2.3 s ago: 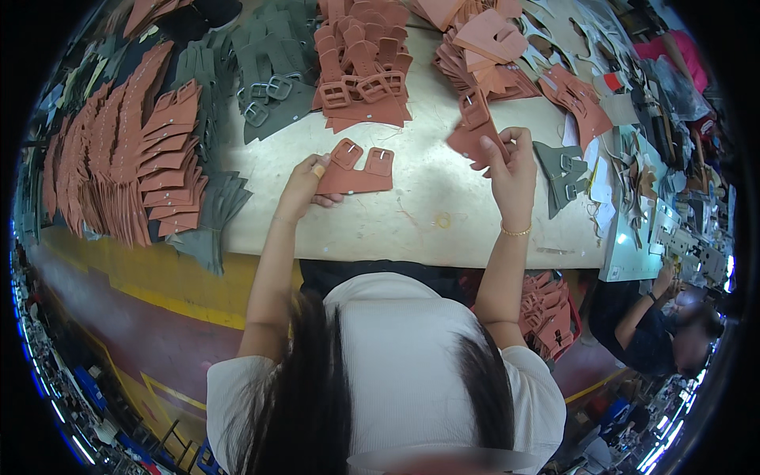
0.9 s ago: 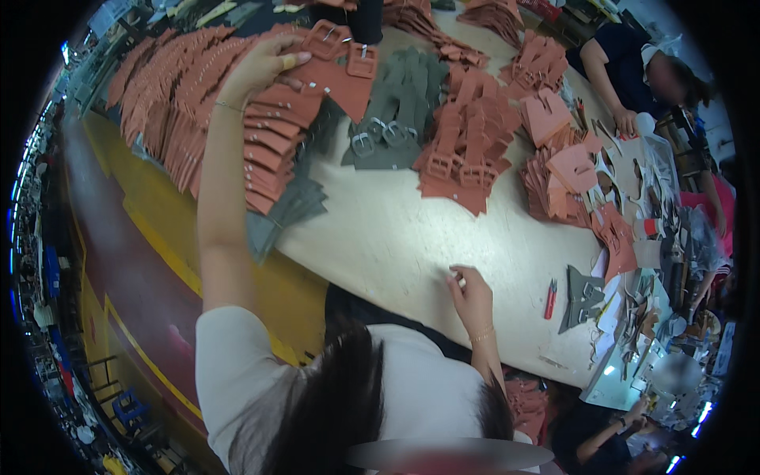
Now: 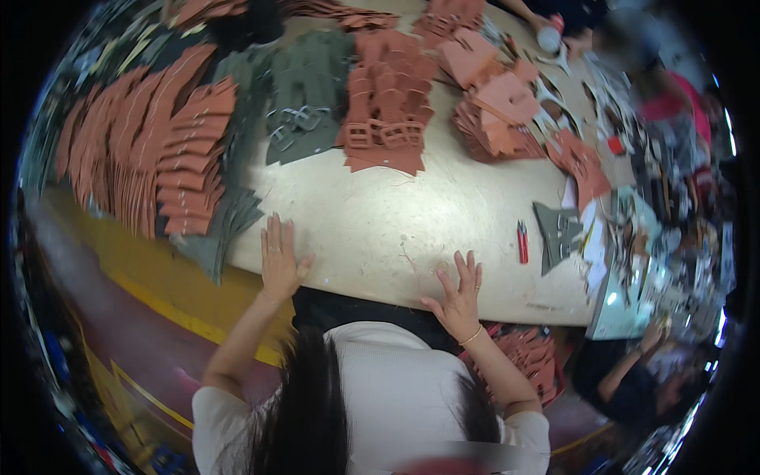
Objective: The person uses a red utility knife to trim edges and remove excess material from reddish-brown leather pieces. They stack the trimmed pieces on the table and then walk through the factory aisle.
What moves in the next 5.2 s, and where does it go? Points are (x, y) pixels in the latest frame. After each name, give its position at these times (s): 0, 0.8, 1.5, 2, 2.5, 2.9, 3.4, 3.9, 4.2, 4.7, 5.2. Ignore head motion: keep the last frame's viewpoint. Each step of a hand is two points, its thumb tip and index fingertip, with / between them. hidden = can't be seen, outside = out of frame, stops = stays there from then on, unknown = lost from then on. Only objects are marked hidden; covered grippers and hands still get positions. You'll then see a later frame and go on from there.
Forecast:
left hand: (317, 256)/(300, 219) (298, 266)/(296, 251) (258, 364)/(263, 373) (272, 410)/(281, 409) (295, 367)/(305, 361) (306, 366)/(305, 357) (347, 389)/(346, 374) (278, 423)/(270, 415) (377, 440)/(368, 432) (452, 449)/(445, 445) (603, 439)/(603, 436)
right hand: (421, 299)/(432, 270) (408, 265)/(416, 233) (234, 296)/(230, 287) (188, 351)/(185, 351) (167, 363)/(171, 369) (228, 426)/(235, 427) (346, 474)/(348, 471) (446, 474)/(444, 468) outside (523, 474)/(523, 471) outside

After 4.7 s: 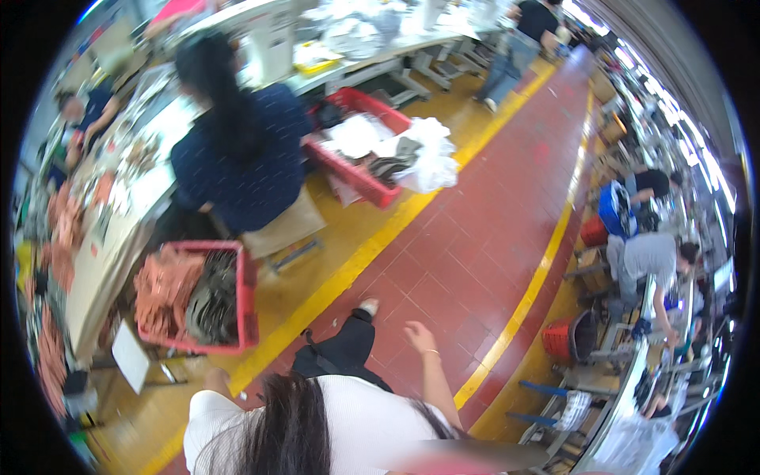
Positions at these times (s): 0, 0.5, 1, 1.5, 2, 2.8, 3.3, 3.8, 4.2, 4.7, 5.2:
left hand: (225, 379)/(222, 379) (494, 178)/(490, 177) (427, 154)/(420, 155) (549, 114)/(547, 113) (519, 88)/(517, 88) (551, 80)/(547, 80) (582, 80)/(581, 80) (562, 70)/(560, 70) (571, 62)/(568, 63) (566, 58)/(563, 58) (572, 55)/(570, 56)
right hand: (415, 334)/(416, 330) (487, 350)/(487, 355) (560, 166)/(559, 168) (561, 190)/(560, 196) (580, 115)/(579, 116) (589, 106)/(588, 109) (588, 110)/(587, 113) (593, 89)/(592, 90) (584, 86)/(583, 88) (583, 66)/(583, 67) (585, 74)/(585, 76)

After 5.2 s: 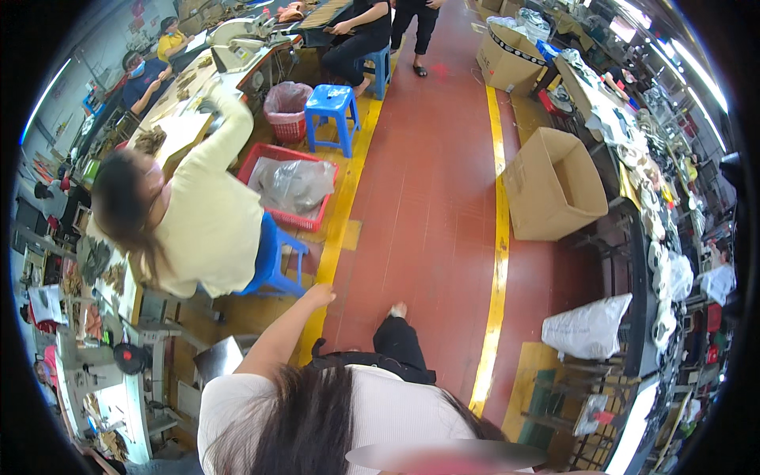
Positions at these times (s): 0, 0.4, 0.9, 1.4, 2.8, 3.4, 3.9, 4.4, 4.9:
left hand: (334, 295)/(330, 294) (401, 224)/(394, 223) (450, 137)/(446, 142) (482, 103)/(477, 108) (431, 39)/(430, 43) (406, 11)/(405, 14) (407, 21)/(406, 24) outside/(391, 1) outside
right hand: (432, 391)/(434, 394) (482, 248)/(482, 248) (490, 168)/(496, 179) (507, 111)/(510, 117) (471, 44)/(472, 45) (445, 29)/(446, 30) (446, 15)/(446, 15) (433, 7)/(433, 9) (418, 1)/(419, 3)

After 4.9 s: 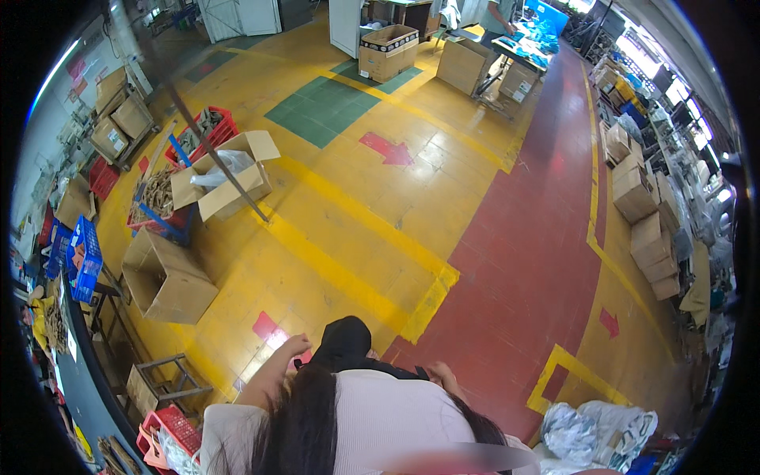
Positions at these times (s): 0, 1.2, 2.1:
left hand: (307, 350)/(306, 350) (355, 123)/(354, 127) (391, 54)/(390, 55)
right hand: (425, 367)/(426, 370) (456, 118)/(456, 122) (452, 40)/(452, 42)

